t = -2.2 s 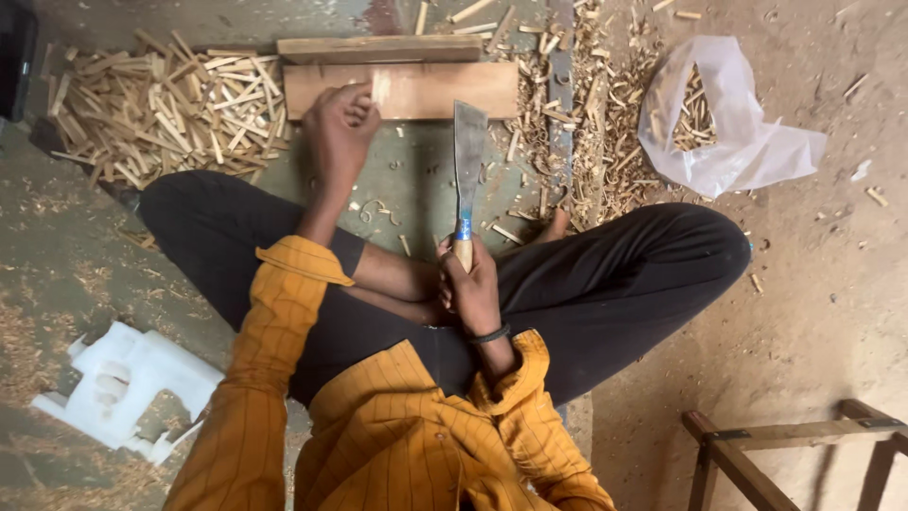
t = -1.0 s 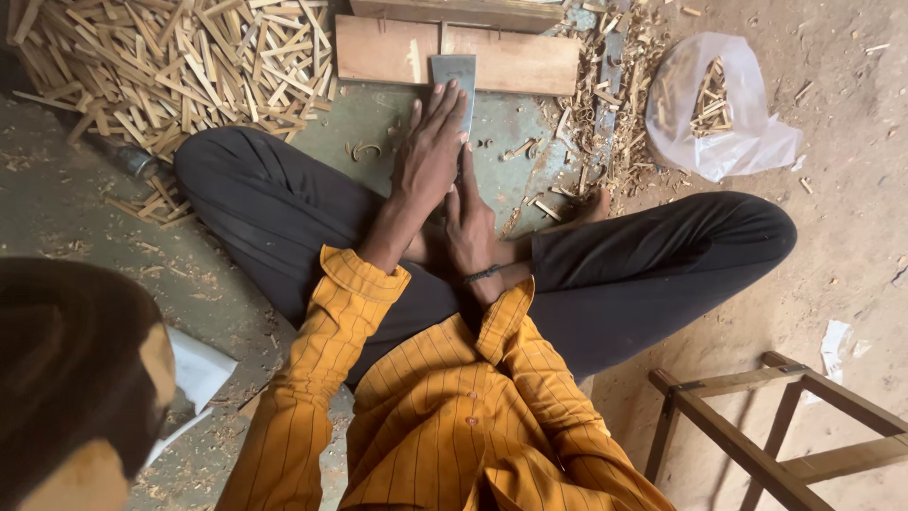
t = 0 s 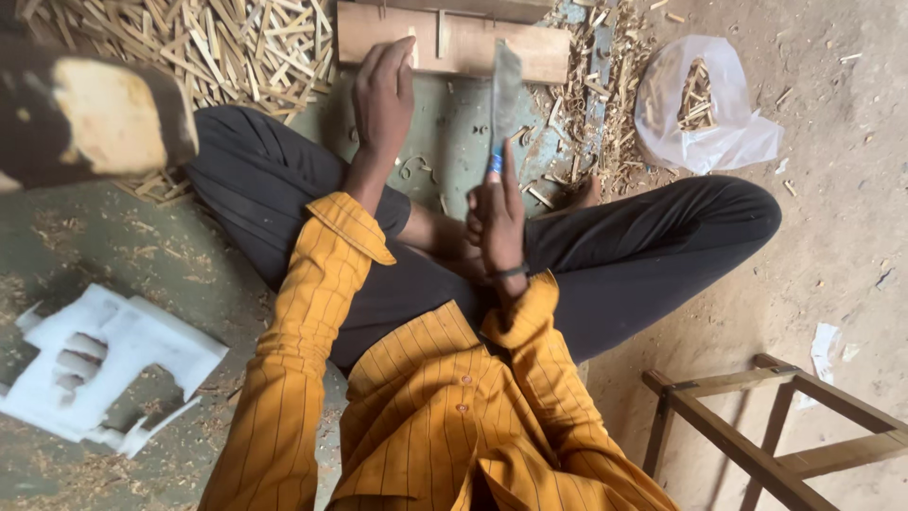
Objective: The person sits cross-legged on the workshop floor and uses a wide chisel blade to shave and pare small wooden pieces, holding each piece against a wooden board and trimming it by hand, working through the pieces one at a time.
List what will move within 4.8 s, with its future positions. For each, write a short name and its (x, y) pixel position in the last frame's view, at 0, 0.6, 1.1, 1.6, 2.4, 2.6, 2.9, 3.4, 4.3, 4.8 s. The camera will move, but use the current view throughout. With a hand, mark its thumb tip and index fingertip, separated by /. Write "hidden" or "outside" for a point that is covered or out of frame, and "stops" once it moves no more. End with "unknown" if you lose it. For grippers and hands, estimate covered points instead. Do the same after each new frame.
wide chisel with blue collar: (499, 125) (499, 140) (497, 140) (495, 140) (494, 139) (494, 139) (492, 139) (465, 135) (449, 114) (448, 90)
left hand: (407, 59)/(413, 38) (442, 39)/(433, 42) (437, 46)/(429, 50) (447, 35)/(429, 40) (423, 39)/(414, 33) (418, 45)/(417, 36) (426, 31)/(415, 35) (423, 81)/(418, 68) (446, 112)/(446, 79) (447, 75)/(448, 39)
right hand: (494, 178)/(510, 142) (495, 189)/(511, 157) (494, 189)/(509, 156) (492, 190)/(508, 156) (492, 191)/(507, 155) (490, 191)/(506, 155) (488, 190)/(504, 153) (463, 190)/(483, 147) (442, 171)/(462, 132) (438, 136)/(459, 98)

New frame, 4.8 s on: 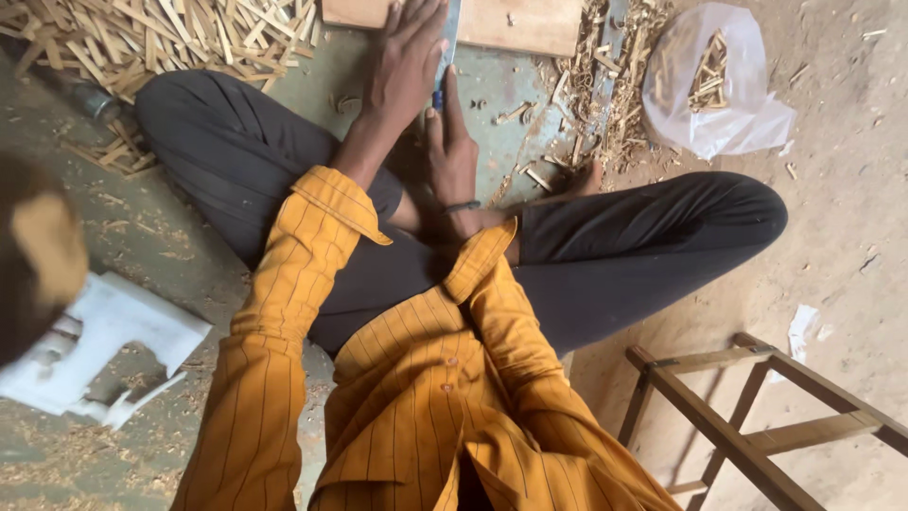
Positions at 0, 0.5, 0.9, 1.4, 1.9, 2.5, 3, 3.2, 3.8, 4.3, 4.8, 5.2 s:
wide chisel with blue collar: (444, 57) (449, 80) (448, 57) (457, 68) (512, 129) (492, 127) (442, 101) (446, 95) (446, 41) (483, 116) (466, 104) (449, 86)
small thin wooden strip: outside outside outside (420, 3) (425, 13) outside outside outside outside stops
left hand: (444, 39)/outside (442, 68)/(439, 30) (440, 47)/(439, 8) (409, 13)/outside (409, 4)/(415, 1) outside (446, 105)/(440, 126) (448, 101)/(450, 121) (450, 44)/(446, 76) (431, 2)/outside outside/(415, 1) (444, 78)/(439, 101)
right hand: (432, 110)/(457, 66) (441, 142)/(463, 97) (433, 125)/(459, 80) (451, 133)/(473, 92) (501, 184)/(519, 148) (472, 187)/(503, 144) (441, 165)/(465, 121) (442, 160)/(465, 117) (436, 112)/(466, 69) (473, 171)/(498, 131) (456, 160)/(481, 116) (440, 148)/(464, 104)

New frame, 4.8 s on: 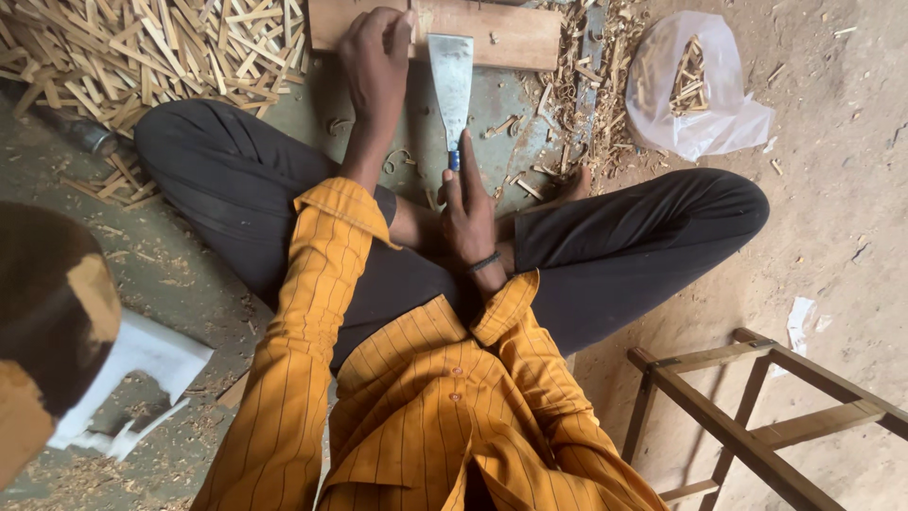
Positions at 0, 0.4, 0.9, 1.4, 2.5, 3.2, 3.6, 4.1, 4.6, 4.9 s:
wide chisel with blue collar: (454, 119) (437, 103) (434, 80) (434, 82) (431, 62) (608, 148) (740, 246) (728, 241) (727, 232) (742, 223)
small thin wooden strip: (410, 11) (409, 10) (409, 10) (409, 10) hidden (408, 10) outside hidden hidden hidden
left hand: (408, 17)/(400, 25) (432, 95)/(428, 118) (427, 71)/(434, 94) (434, 87)/(442, 109) (431, 66)/(442, 97) (404, 30)/(388, 24) outside unknown
right hand: (448, 173)/(470, 130) (431, 163)/(453, 120) (429, 154)/(449, 112) (426, 154)/(452, 107) (420, 134)/(449, 86) (573, 216)/(586, 183) (667, 279)/(695, 250) (672, 274)/(680, 248) (675, 271)/(680, 241) (679, 263)/(694, 232)

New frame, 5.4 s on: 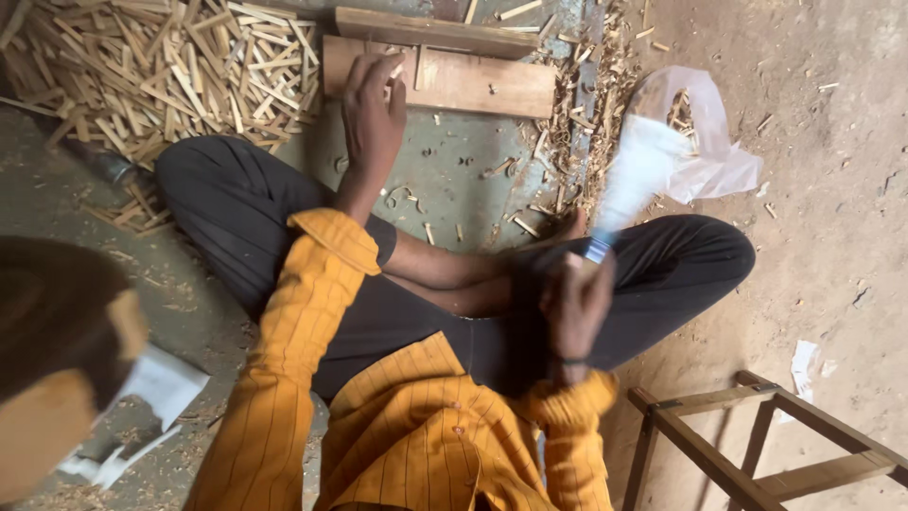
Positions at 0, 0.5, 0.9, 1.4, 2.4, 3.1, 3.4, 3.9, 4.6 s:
wide chisel with blue collar: (616, 209) (436, 154) (438, 144) (436, 122) (491, 189) (487, 185) (476, 182) (448, 168) (441, 141)
left hand: (401, 84)/(401, 60) (438, 151)/(431, 109) (435, 133)/(435, 95) (428, 107)/(434, 70) (418, 81)/(409, 80) (420, 82)/(414, 78) (421, 75)/(411, 72) (407, 85)/(404, 75) (416, 130)/(428, 100)
right hand: (571, 261)/(584, 240) (431, 207)/(452, 168) (427, 193)/(452, 156) (425, 169)/(453, 128) (480, 234)/(482, 209) (474, 235)/(477, 211) (465, 235)/(471, 209) (443, 221)/(468, 180) (429, 199)/(456, 155)

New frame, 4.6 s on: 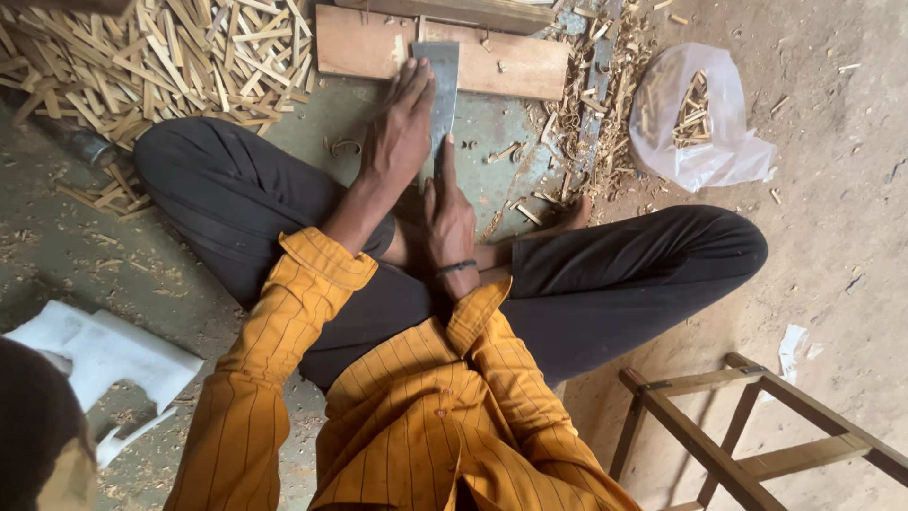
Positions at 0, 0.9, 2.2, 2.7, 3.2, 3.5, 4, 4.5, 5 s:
wide chisel with blue collar: (441, 121) (661, 249) (727, 307) (743, 310) (746, 318) (749, 311) (749, 312) (664, 243) (548, 170)
small thin wooden strip: hidden hidden hidden hidden hidden (412, 59) (429, 43) (451, 46) (423, 36)
left hand: (415, 107)/(428, 75) (416, 46)/(407, 39) unknown
right hand: (428, 183)/(457, 137) (610, 290)/(633, 261) (678, 318)/(680, 303) (677, 323)/(689, 307) (678, 326)/(698, 308) (681, 322)/(699, 303) (677, 315)/(702, 304) (594, 273)/(620, 252) (512, 224)/(533, 203)

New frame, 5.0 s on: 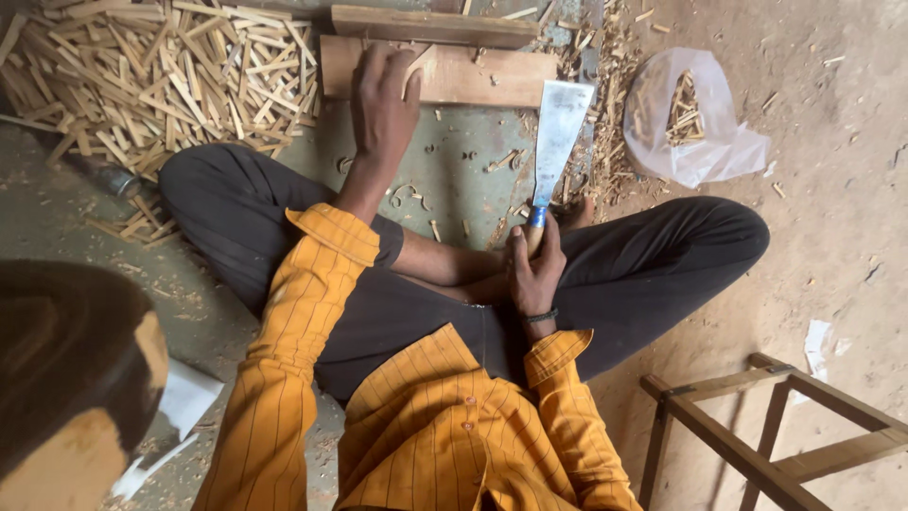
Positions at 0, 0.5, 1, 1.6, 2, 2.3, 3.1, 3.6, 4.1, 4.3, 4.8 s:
wide chisel with blue collar: (548, 173) (543, 173) (529, 160) (449, 160) (450, 143) (445, 120) (450, 156) (444, 115) (516, 169) (516, 166) (491, 162)
small thin wooden strip: (420, 58) (418, 59) (425, 52) (423, 65) (423, 65) (423, 65) (423, 65) (423, 65) (423, 65) (424, 76) (409, 53)
left hand: (414, 77)/(408, 59) (422, 81)/(416, 81) (430, 58)/(418, 59) (452, 172)/(437, 126) (451, 165)/(434, 104) (441, 125)/(430, 75) (445, 169)/(439, 122) (437, 131)/(433, 82) (397, 85)/(415, 62) (405, 77)/(428, 61) (411, 66)/(407, 59)
right hand: (518, 228)/(537, 206) (515, 228)/(531, 206) (503, 217)/(527, 189) (452, 213)/(467, 171) (449, 202)/(465, 162) (437, 176)/(457, 137) (448, 212)/(466, 170) (435, 183)/(454, 144) (509, 220)/(502, 191) (508, 216)/(503, 194) (484, 214)/(481, 191)

